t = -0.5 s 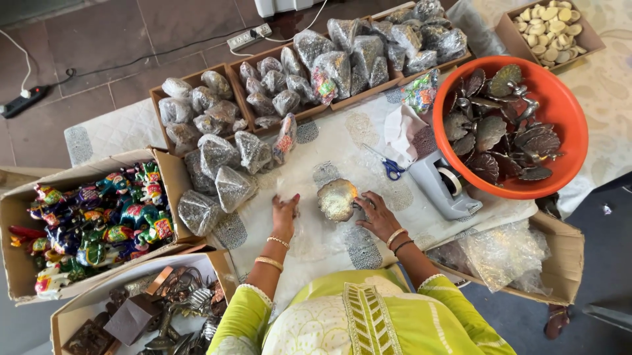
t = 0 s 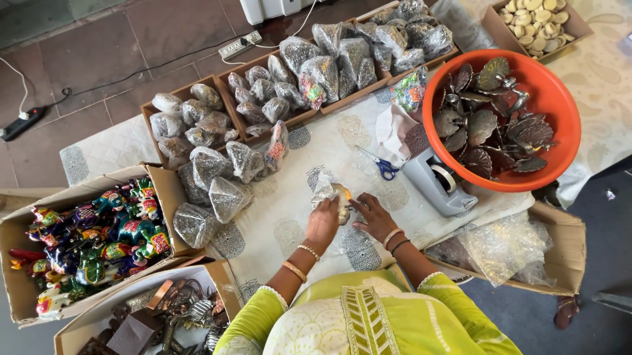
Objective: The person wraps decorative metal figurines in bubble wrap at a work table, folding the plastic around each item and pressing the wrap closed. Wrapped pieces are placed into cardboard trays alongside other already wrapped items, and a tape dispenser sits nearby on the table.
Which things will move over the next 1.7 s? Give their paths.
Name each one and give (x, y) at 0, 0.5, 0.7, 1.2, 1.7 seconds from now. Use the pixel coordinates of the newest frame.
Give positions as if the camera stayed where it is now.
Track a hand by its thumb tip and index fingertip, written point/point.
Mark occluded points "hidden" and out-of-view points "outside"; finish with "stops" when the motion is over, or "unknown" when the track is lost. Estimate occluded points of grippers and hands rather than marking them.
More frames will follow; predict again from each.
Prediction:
left hand: (334, 210)/(337, 199) (347, 225)/(343, 202) stops
right hand: (354, 225)/(350, 200) (357, 198)/(355, 192) (348, 178)/(347, 168) (325, 186)/(332, 175) (346, 205)/(340, 198)

